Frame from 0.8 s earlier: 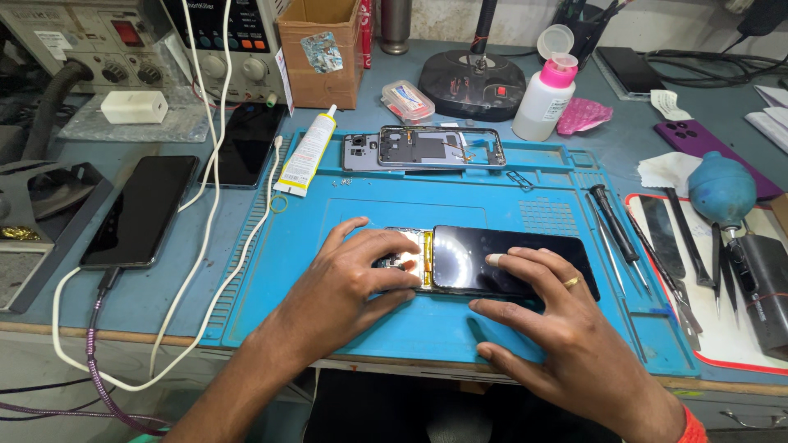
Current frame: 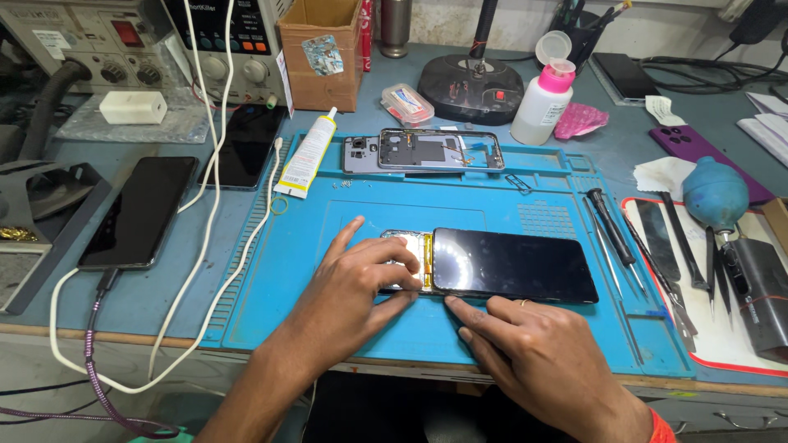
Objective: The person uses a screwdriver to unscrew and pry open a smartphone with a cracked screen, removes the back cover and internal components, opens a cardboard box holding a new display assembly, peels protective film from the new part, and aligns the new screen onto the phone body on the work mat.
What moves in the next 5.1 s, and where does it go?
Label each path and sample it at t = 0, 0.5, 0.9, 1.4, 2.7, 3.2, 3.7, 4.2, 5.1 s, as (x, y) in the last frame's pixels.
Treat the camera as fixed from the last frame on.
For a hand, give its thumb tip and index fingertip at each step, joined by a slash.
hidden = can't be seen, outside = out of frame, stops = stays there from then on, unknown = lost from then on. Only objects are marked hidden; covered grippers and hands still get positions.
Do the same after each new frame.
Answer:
right hand: (467, 336)/(447, 300) (468, 340)/(461, 313) (550, 271)/(550, 260) (461, 333)/(447, 300) (461, 331)/(448, 298) stops

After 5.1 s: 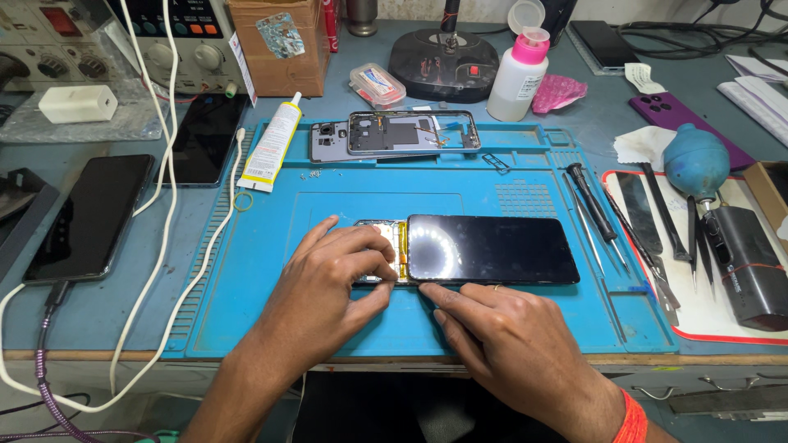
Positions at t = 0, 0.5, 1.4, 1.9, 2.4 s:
right hand: (444, 321)/(429, 290) (444, 321)/(429, 291) (447, 320)/(432, 289) (447, 320)/(431, 289) (440, 335)/(438, 312)

